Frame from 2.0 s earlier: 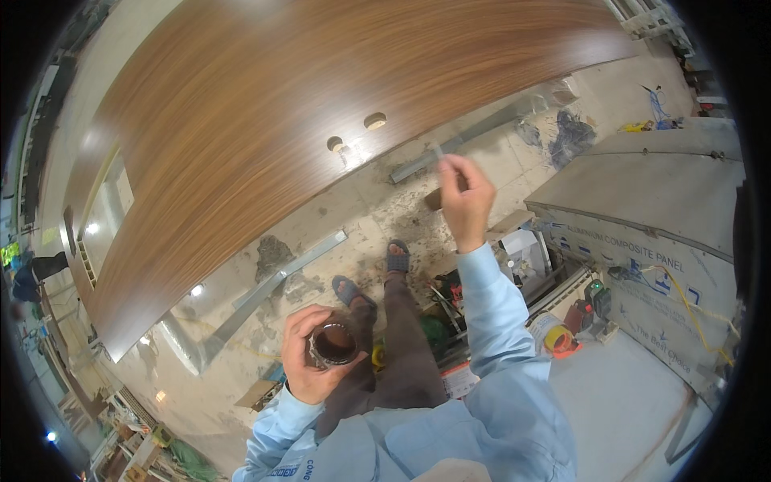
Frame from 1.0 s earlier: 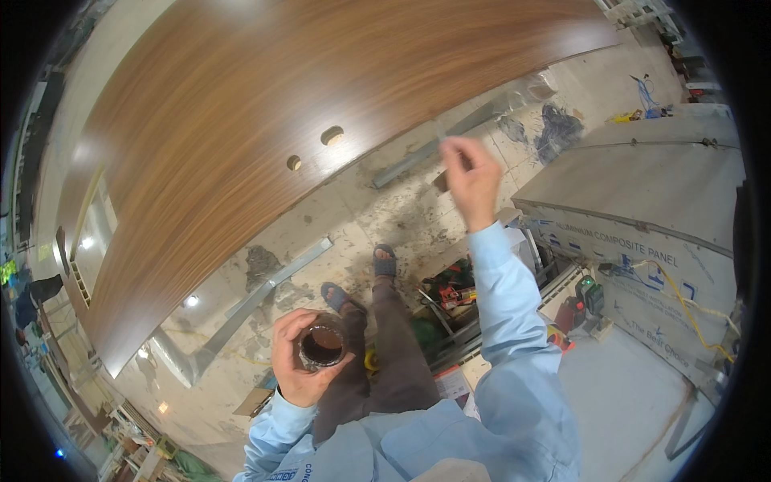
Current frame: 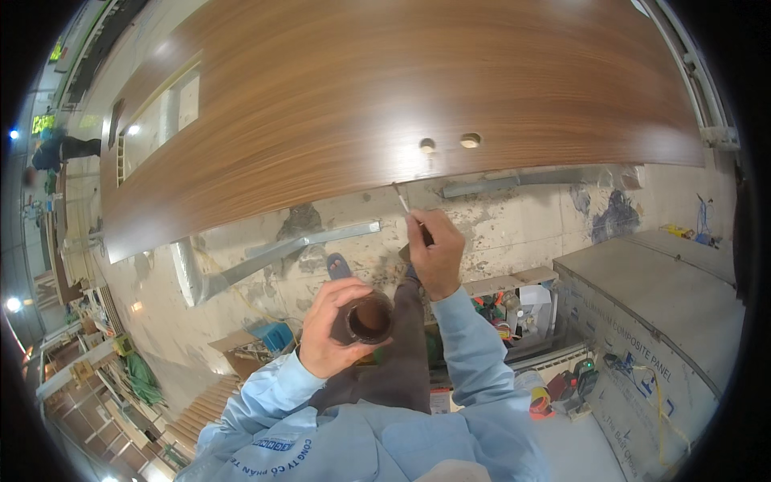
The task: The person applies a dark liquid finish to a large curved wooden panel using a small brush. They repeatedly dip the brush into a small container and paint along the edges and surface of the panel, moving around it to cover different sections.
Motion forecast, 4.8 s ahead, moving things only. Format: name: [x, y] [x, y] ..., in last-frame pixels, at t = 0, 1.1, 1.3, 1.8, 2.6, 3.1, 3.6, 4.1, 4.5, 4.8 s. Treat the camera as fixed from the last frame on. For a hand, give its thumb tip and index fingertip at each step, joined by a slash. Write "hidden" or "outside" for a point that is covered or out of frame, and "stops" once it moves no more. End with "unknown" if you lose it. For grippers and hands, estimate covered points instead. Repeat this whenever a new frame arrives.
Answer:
small jar of dark finish: [365, 319] [238, 280] [262, 280] [256, 295] [194, 282] [196, 297] [212, 316] [208, 316] [199, 319] [198, 319]
small thin white brush: [402, 200] [261, 261] [260, 286] [243, 303] [184, 294] [316, 230] [317, 209] [349, 200] [291, 217] [235, 233]
small brown cloth scrap: [408, 251] [273, 293] [299, 278] hidden hidden [300, 269] [303, 252] [332, 244] [281, 258] [239, 274]
left hand: [386, 340]/[368, 289] [254, 292]/[228, 261] [274, 296]/[251, 263] [270, 311]/[244, 279] [205, 298]/[184, 267] [207, 310]/[191, 282] [225, 330]/[210, 299] [222, 331]/[207, 298] [211, 332]/[196, 300] [208, 333]/[193, 302]
right hand: [416, 217]/[418, 212] [269, 271]/[263, 262] [279, 302]/[271, 294] [256, 310]/[249, 311] [189, 303]/[184, 300] [308, 244]/[316, 239] [313, 224]/[317, 219] [341, 220]/[346, 214] [282, 233]/[285, 226] [246, 246]/[246, 240]

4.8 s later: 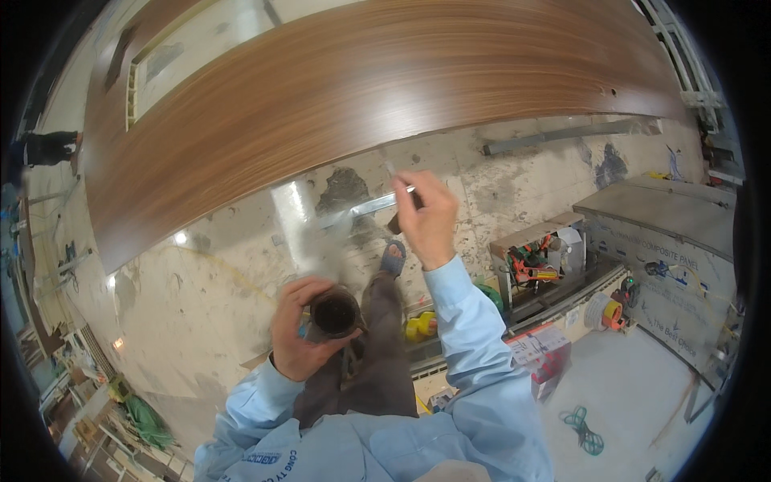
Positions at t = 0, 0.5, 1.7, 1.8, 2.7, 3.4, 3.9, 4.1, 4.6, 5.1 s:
small jar of dark finish: [333, 313] [303, 323] [307, 324] [308, 323] [354, 301] [382, 283] [397, 292] [371, 298] [225, 324] [218, 326]
small thin white brush: [389, 165] [368, 174] [425, 151] [413, 156] [490, 133] [608, 124] [567, 54] [515, 65] [165, 216] [340, 188]
small brown cloth scrap: [396, 223] [370, 229] [420, 206] [414, 209] [483, 191] [582, 157] [558, 87] [505, 94] [428, 161] [340, 243]
left hand: [349, 331]/[325, 284] [328, 337]/[294, 295] [328, 341]/[299, 297] [331, 340]/[303, 296] [374, 318]/[360, 270] [400, 301]/[392, 248] [411, 309]/[400, 257] [385, 316]/[369, 262] [254, 343]/[220, 298] [236, 342]/[209, 302]
right hand: [412, 180]/[411, 172] [373, 186]/[373, 179] [413, 177]/[416, 171] [408, 178]/[411, 172] [502, 151]/[503, 147] [600, 131]/[599, 132] [568, 66]/[569, 64] [512, 76]/[515, 73] [183, 215]/[181, 214] [343, 211]/[345, 204]

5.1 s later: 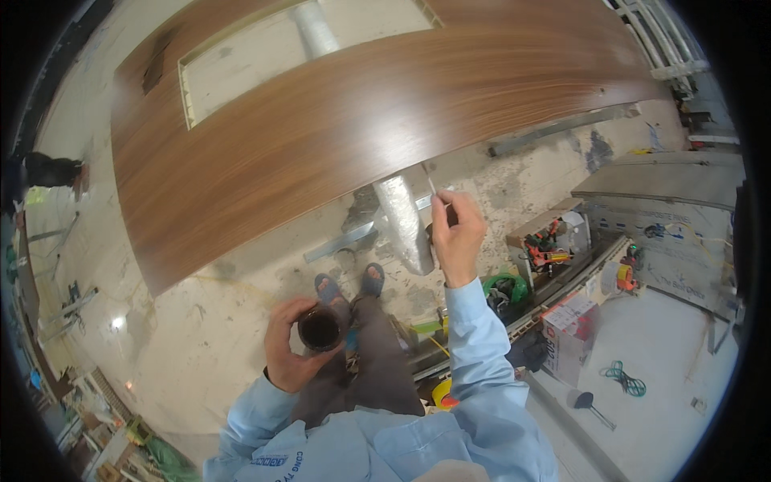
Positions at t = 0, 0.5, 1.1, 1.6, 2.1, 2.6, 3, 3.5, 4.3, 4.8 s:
small jar of dark finish: [318, 329] [323, 321] [283, 323] [257, 337] [245, 342] [225, 327] [242, 306] [242, 308] [242, 311] [236, 333]
small thin white brush: [430, 182] [413, 183] [349, 215] [347, 210] [272, 249] [239, 283] [234, 316] [241, 319] [300, 267] [277, 245]
small brown cloth scrap: [434, 229] [434, 215] [387, 242] [347, 265] [288, 296] hidden hidden hidden [309, 310] [283, 292]
left hand: [335, 343]/[311, 302] [344, 335]/[316, 295] [303, 338]/[275, 298] [278, 351]/[246, 314] [265, 353]/[233, 320] [246, 339]/[213, 308] [253, 323]/[229, 293] [255, 324]/[230, 291] [260, 323]/[232, 296] [252, 347]/[229, 317]
right hand: [434, 202]/[436, 195] [412, 205]/[413, 198] [362, 229]/[362, 223] [336, 238]/[336, 230] [294, 257]/[291, 251] [251, 282]/[245, 276] [247, 324]/[241, 323] [255, 328]/[253, 325] [303, 281]/[304, 275] [286, 258]/[288, 253]

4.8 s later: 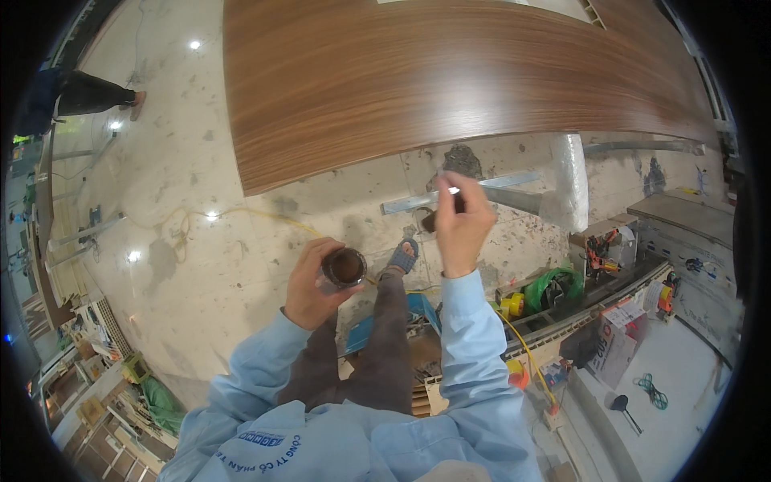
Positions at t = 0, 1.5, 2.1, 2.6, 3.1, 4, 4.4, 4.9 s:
small jar of dark finish: [343, 268] [279, 289] [271, 289] [266, 288] stops
small thin white brush: [437, 165] [312, 195] [310, 198] [294, 201] [290, 208] [303, 195] [296, 205] [334, 192]
small brown cloth scrap: [430, 222] [319, 251] [314, 254] [302, 252] [305, 257] [323, 240] [318, 249] [329, 250]
left hand: [360, 288]/[340, 244] [297, 304]/[270, 269] [289, 304]/[261, 268] stops
right hand: [446, 183]/[449, 177] [333, 212]/[333, 205] [307, 218]/[308, 213] [305, 217]/[307, 213] [303, 224]/[300, 218] [318, 204]/[313, 199] [314, 214]/[310, 208] [346, 210]/[348, 203]

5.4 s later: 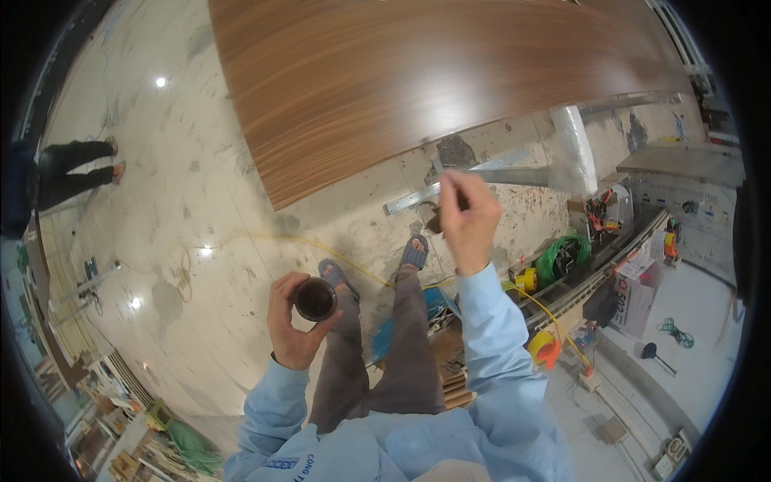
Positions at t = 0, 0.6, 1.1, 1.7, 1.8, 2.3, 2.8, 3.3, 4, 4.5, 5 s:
small jar of dark finish: [314, 299] [353, 281] [391, 269] [413, 260] [416, 258] [426, 252] [435, 257] [384, 283] [290, 340] [285, 335] [309, 330]
small thin white brush: [436, 160] [542, 126] [527, 124] [556, 112] [568, 113] [596, 107] [614, 51] [471, 67] [225, 230] [239, 268] [329, 212]
small brown cloth scrap: [435, 222] [526, 175] [526, 179] [553, 168] [558, 164] [585, 149] [599, 81] [474, 103] hidden hidden [344, 223]
left hand: [338, 313]/[305, 276] [374, 300]/[351, 255] [405, 289]/[394, 240] [423, 282]/[418, 229] [426, 281]/[421, 228] [433, 277]/[432, 222] [444, 279]/[439, 226] [405, 299]/[376, 255] [315, 351]/[277, 321] [309, 345]/[272, 315] [335, 342]/[301, 309]
right hand: [450, 179]/[451, 173] [536, 143]/[536, 141] [541, 139]/[543, 134] [568, 130]/[566, 128] [572, 127]/[571, 126] [592, 120]/[591, 118] [610, 62]/[609, 62] [481, 86]/[482, 79] [253, 229]/[231, 222] [269, 261]/[250, 252] [359, 221]/[355, 208]

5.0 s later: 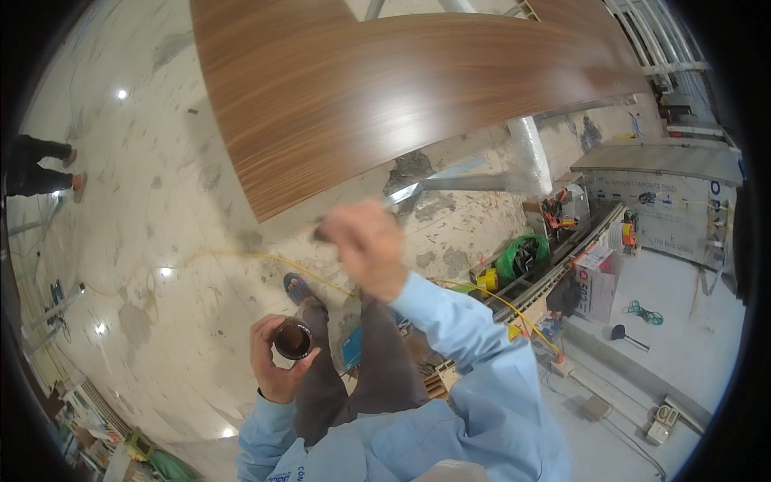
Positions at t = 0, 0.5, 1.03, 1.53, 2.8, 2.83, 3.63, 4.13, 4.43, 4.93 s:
small jar of dark finish: [292, 340] [342, 314] [378, 295] [384, 290] [186, 345] [185, 345] [172, 242] [147, 125] [139, 104] [145, 130]
small thin white brush: [308, 223] [474, 143] [463, 143] [463, 139] [307, 226] [304, 228] [193, 220] [139, 110] [117, 89] [123, 152]
small brown cloth scrap: [323, 233] [464, 177] [482, 178] [480, 173] [321, 269] [319, 273] hidden hidden hidden [106, 229]
left hand: [318, 349]/[283, 320] [359, 329]/[339, 289] [392, 310]/[378, 269] [397, 306]/[382, 262] [211, 354]/[171, 328] [209, 355]/[170, 328] [195, 261]/[154, 214] [153, 150]/[145, 103] [139, 130]/[144, 80] [140, 164]/[155, 102]
right hand: [337, 230]/[333, 218] [468, 167]/[470, 163] [482, 155]/[481, 150] [468, 160]/[468, 155] [327, 237]/[328, 231] [316, 245]/[317, 239] [236, 230]/[225, 226] [146, 113]/[143, 108] [118, 96]/[117, 91] [120, 182]/[123, 183]

